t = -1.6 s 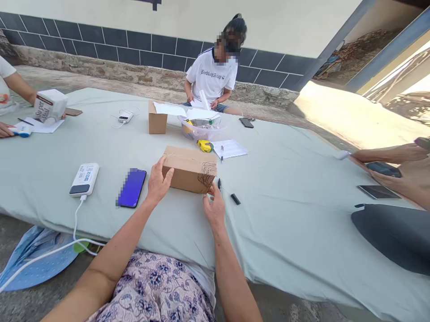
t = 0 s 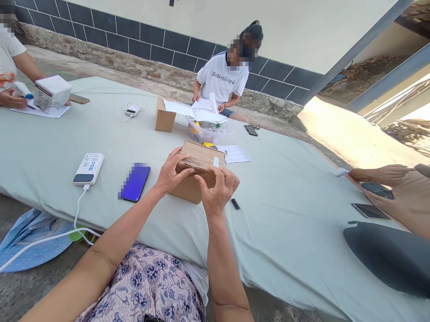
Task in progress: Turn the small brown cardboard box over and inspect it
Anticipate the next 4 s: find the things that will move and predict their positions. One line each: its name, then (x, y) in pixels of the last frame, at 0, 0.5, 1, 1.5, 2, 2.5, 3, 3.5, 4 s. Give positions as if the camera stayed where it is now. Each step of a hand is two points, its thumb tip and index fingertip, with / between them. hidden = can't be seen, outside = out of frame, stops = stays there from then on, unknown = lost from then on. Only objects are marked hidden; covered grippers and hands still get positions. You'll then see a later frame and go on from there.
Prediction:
small brown cardboard box with black scribbles: (198, 172) (196, 172) (196, 170) (195, 172) (187, 168) (191, 168) (191, 173) stops
left hand: (193, 169)/(189, 157) (192, 166)/(188, 156) (188, 164)/(188, 157) (188, 164)/(179, 157) (177, 157)/(172, 153) (157, 167)/(159, 171) (174, 165)/(164, 154) (188, 172)/(175, 158) (174, 177)/(171, 165)
right hand: (197, 173)/(209, 168) (214, 172)/(212, 168) (222, 173)/(216, 169) (212, 176)/(206, 173) (205, 177)/(206, 165) (211, 180)/(208, 181) (212, 183)/(219, 176) (216, 185)/(218, 176) (217, 186)/(218, 177)

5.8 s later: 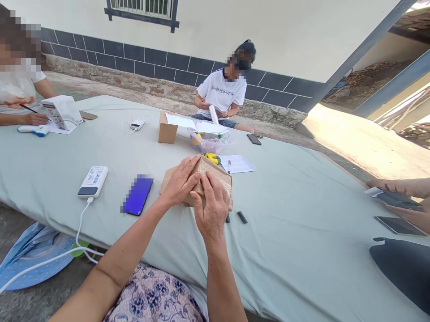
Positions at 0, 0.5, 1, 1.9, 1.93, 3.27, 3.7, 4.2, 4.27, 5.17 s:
small brown cardboard box with black scribbles: (200, 182) (200, 182) (210, 186) (202, 186) (202, 186) (191, 179) (192, 181) (192, 186) (192, 185) (195, 178)
left hand: (197, 173)/(201, 158) (191, 172)/(193, 154) (193, 176)/(195, 160) (190, 203)/(189, 185) (189, 201)/(189, 185) (170, 182)/(172, 180) (168, 181)/(170, 179) unknown
right hand: (193, 192)/(199, 174) (215, 194)/(215, 180) (235, 212)/(237, 192) (218, 203)/(222, 185) (216, 203)/(222, 185) (190, 213)/(207, 187) (198, 204)/(204, 190) (198, 210)/(204, 194) (196, 211)/(202, 194) (197, 207)/(205, 191)

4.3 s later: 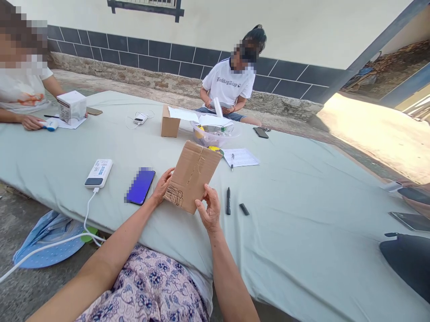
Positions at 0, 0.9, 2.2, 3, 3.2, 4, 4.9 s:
small brown cardboard box with black scribbles: (192, 176) (196, 169) (195, 175) (191, 171) (191, 172) (195, 175) (186, 166)
left hand: (175, 176)/(177, 171) (161, 175)/(183, 174) (174, 189)/(182, 180) (178, 197)/(173, 170) (182, 199)/(173, 169) (174, 192)/(177, 173) (166, 180)/(176, 172)
right hand: (196, 200)/(201, 184) (196, 196)/(204, 181) (199, 187)/(216, 168) (193, 168)/(200, 169) (189, 169)/(197, 169) (221, 169)/(227, 160) (191, 197)/(204, 174)

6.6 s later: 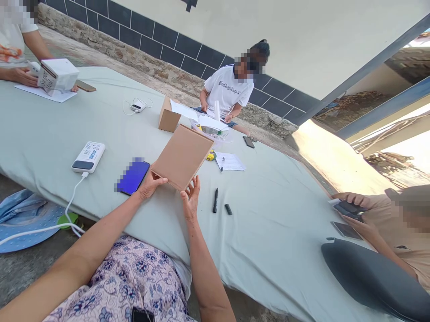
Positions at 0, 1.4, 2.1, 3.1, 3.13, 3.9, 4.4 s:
small brown cardboard box with black scribbles: (183, 157) (196, 181) (190, 166) (188, 160) (188, 160) (189, 167) (189, 170)
left hand: (169, 179)/(169, 163) (164, 190)/(174, 176) (159, 174)/(167, 168) (169, 182)/(173, 167) (170, 182)/(172, 167) (168, 179)/(171, 166) (168, 178)/(173, 169)
right hand: (182, 191)/(197, 175) (233, 191)/(229, 183) (195, 191)/(191, 178) (190, 193)/(200, 172) (190, 194)/(201, 172) (200, 188)/(200, 178) (184, 190)/(196, 175)

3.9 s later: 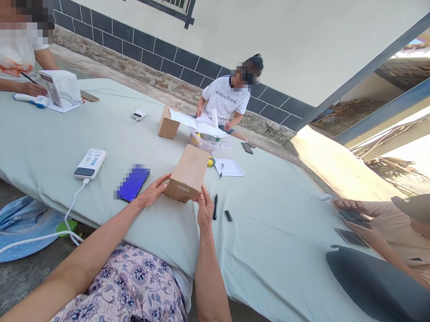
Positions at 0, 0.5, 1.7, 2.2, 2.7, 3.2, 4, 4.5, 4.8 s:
small brown cardboard box with black scribbles: (187, 174) (188, 176) (185, 175) (191, 182) (187, 182) (190, 184) (184, 179) (187, 178) (195, 178)
left hand: (168, 185)/(170, 173) (167, 184)/(172, 175) (160, 176)/(165, 175) (162, 178)/(168, 180) (162, 176)/(159, 167) (163, 185)/(167, 170) (155, 172)/(166, 174) (156, 174)/(166, 175) (166, 181)/(170, 180)
right hand: (199, 194)/(199, 184) (183, 197)/(195, 181) (186, 197)/(192, 189) (217, 195)/(223, 190) (222, 197)/(214, 192) (220, 197)/(218, 190) (204, 197)/(209, 184) (199, 200)/(212, 184) (212, 198)/(220, 186)

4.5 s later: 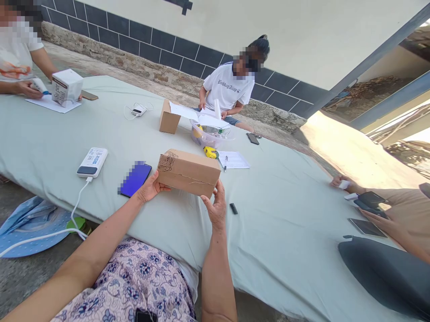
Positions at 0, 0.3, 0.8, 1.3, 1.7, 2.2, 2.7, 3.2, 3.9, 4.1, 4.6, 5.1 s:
small brown cardboard box with black scribbles: (189, 173) (197, 172) (194, 171) (196, 170) (197, 169) (197, 169) (194, 168) (195, 165) (190, 173) stops
left hand: (158, 170)/(168, 170) (168, 176)/(172, 175) (180, 176)/(169, 156) (192, 174)/(177, 154) (192, 168)/(179, 153) (192, 164)/(179, 150) (170, 160)/(171, 157) (166, 170)/(168, 171) (169, 169)/(170, 165) (170, 168)/(166, 160) (186, 177)/(172, 159) (183, 176)/(175, 163)
right hand: (202, 194)/(215, 177) (215, 192)/(224, 179) (212, 189)/(221, 179) (213, 187)/(223, 178) (202, 176)/(214, 174) (209, 174)/(213, 171) (215, 181)/(219, 172) (208, 188)/(209, 182) (217, 183)/(213, 181) (216, 183)/(212, 181) (199, 180)/(211, 179) (211, 182)/(212, 180)

